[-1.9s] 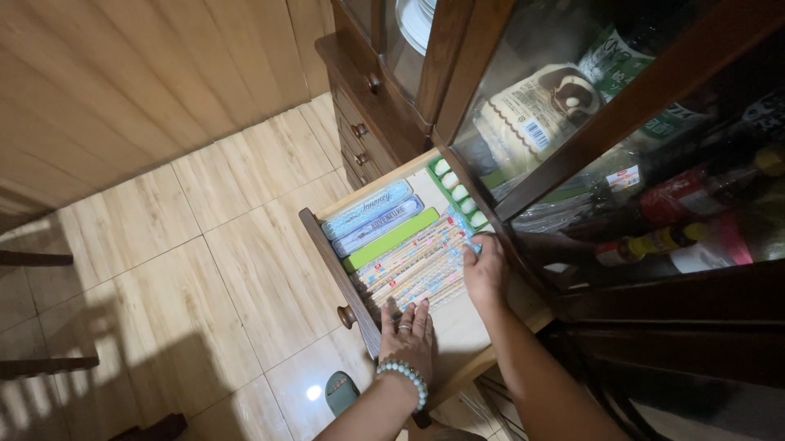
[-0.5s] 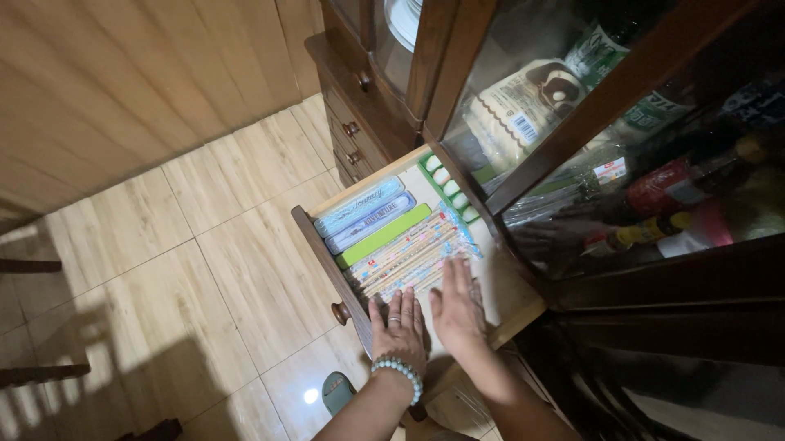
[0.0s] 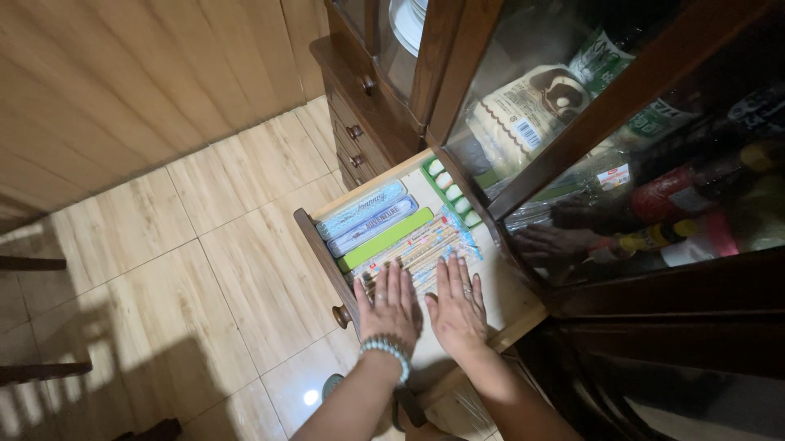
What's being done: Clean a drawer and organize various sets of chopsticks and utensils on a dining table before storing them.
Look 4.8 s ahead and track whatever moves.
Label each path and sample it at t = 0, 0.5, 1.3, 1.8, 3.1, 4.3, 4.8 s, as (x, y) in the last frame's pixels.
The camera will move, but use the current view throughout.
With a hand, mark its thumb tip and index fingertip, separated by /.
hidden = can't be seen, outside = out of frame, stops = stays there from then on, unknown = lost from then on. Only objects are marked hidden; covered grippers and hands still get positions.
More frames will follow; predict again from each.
left hand: (418, 310)/(405, 270) (408, 303)/(393, 265) (320, 328)/(282, 297) outside outside outside outside
right hand: (427, 296)/(443, 259) (409, 298)/(419, 257) (304, 308)/(299, 258) outside outside outside outside

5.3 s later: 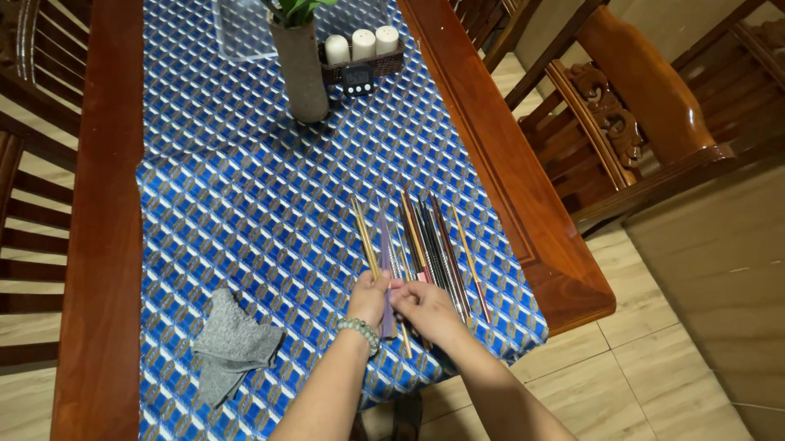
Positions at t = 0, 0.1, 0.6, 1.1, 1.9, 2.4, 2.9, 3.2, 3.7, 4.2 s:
bundle of yellow, purple and dark chopsticks with pink labels: (384, 269) (379, 268) (378, 271) (367, 272) (386, 265) (542, 317) (649, 429) outside outside outside
pair of light wooden chopsticks with red ends: (471, 263) (471, 263) (471, 263) (471, 263) (450, 258) (439, 256) stops
left hand: (387, 270)/(390, 276) (384, 273)/(387, 277) (390, 283)/(387, 273) (377, 278)/(373, 274) (393, 280)/(392, 269) (523, 331)/(531, 320) (566, 431)/(572, 430) outside outside outside
right hand: (395, 301)/(396, 306) (408, 294)/(410, 295) (422, 292)/(432, 289) (436, 288)/(434, 287) (474, 277)/(479, 269) (555, 273)/(533, 265) (679, 394)/(657, 376) outside outside outside

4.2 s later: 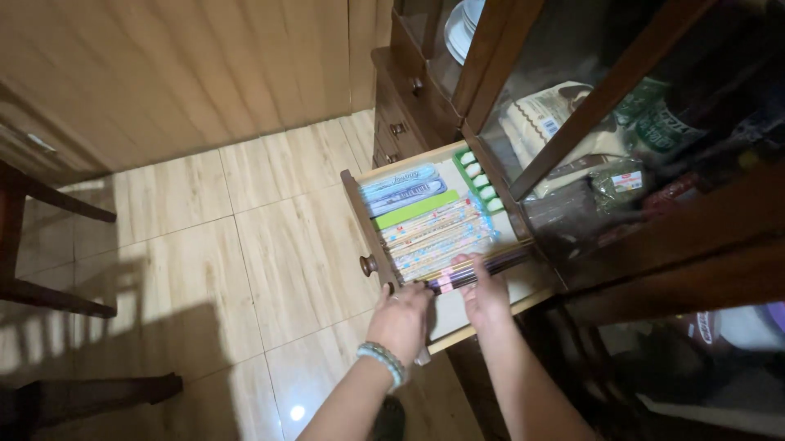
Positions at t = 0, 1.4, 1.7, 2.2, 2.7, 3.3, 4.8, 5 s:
bundle of yellow, purple and dark chopsticks with pink labels: (472, 268) (455, 263) (453, 262) (452, 265) hidden hidden hidden hidden
left hand: (420, 316)/(427, 291) (442, 325)/(434, 289) (442, 325)/(432, 286) (360, 314)/(354, 278) outside outside outside outside
right hand: (480, 256)/(468, 255) (454, 284)/(453, 260) (454, 281)/(453, 258) (360, 264)/(355, 250) outside outside outside outside

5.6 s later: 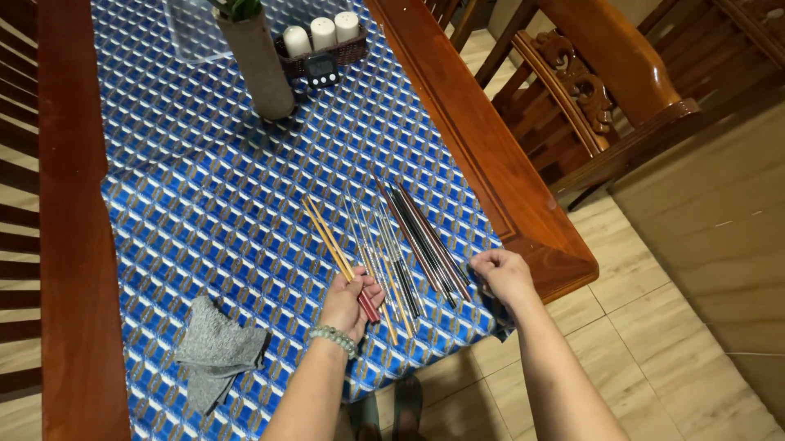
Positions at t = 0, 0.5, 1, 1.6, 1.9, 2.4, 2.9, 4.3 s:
pair of light wooden chopsticks with red ends: (342, 260) (352, 264) (363, 259) (346, 266) (347, 268) (367, 266) (456, 285) outside
pair of long dark reddish-brown chopsticks: (428, 244) (428, 242) (397, 247) (356, 253) (357, 255) (375, 256) (476, 283) outside
left hand: (357, 275)/(363, 270) (364, 275)/(370, 269) (372, 271)/(381, 265) (362, 280)/(367, 269) (361, 281)/(366, 270) (384, 282)/(386, 273) (453, 315)/(463, 300) outside
right hand: (473, 262)/(473, 265) (459, 294)/(466, 291) (412, 293)/(413, 295) (425, 281)/(432, 278) (420, 282)/(424, 282) (400, 307)/(402, 310) (495, 289)/(492, 285) outside

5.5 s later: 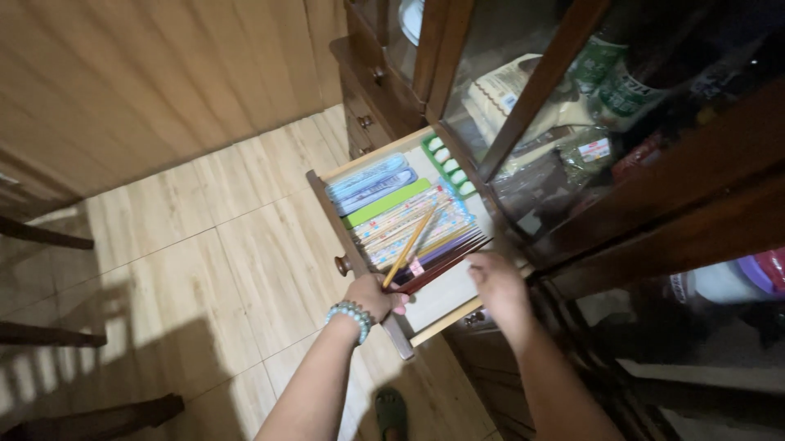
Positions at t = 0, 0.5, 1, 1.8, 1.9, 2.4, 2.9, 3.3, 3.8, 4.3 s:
pair of light wooden chopsticks with red ends: (408, 247) (425, 247) (404, 232) (399, 233) (399, 232) (403, 233) (387, 228) (376, 233) (368, 236) (382, 233)
pair of long dark reddish-brown chopsticks: (445, 266) (458, 256) (457, 260) (449, 260) (449, 259) (446, 254) (449, 251) (444, 247) (444, 247) (442, 257)
left hand: (405, 299)/(397, 295) (414, 292)/(399, 281) (393, 281)/(384, 262) (388, 281)/(380, 266) (387, 281)/(380, 266) (391, 282)/(382, 271) (378, 275)/(373, 267) (368, 280)/(364, 272) (361, 283)/(357, 274) (374, 277)/(370, 271)
right hand: (472, 267)/(472, 251) (442, 275)/(432, 267) (437, 277)/(429, 267) (437, 273)/(425, 268) (437, 274)/(425, 268) (428, 271)/(424, 265) (397, 276)/(396, 240) (385, 266)/(390, 232) (391, 245)/(396, 215) (414, 279)/(409, 274)

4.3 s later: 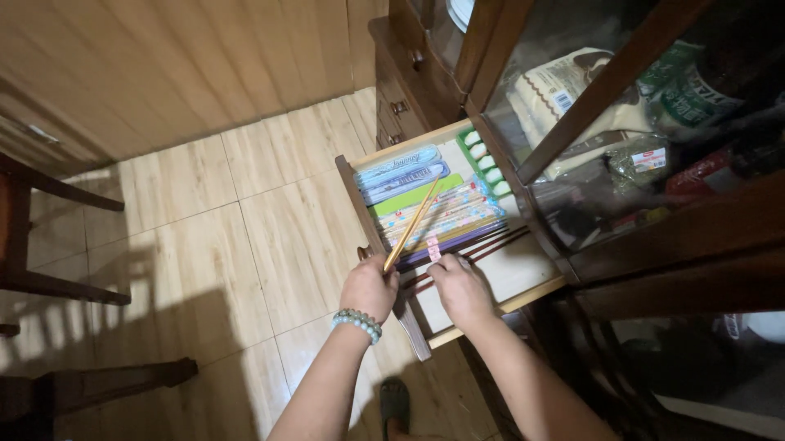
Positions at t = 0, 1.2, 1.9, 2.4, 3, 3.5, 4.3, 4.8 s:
pair of light wooden chopsticks with red ends: (410, 229) (469, 271) (466, 260) (464, 258) (438, 268) hidden hidden hidden
left hand: (395, 273)/(391, 265) (430, 289)/(430, 272) (444, 308)/(436, 280) (441, 312)/(428, 286) (272, 323)/(267, 291) outside outside outside
right hand: (437, 279)/(432, 273) (499, 247)/(500, 252) (481, 246)/(482, 251) (471, 250)/(477, 258) (281, 270)/(287, 273) outside outside outside

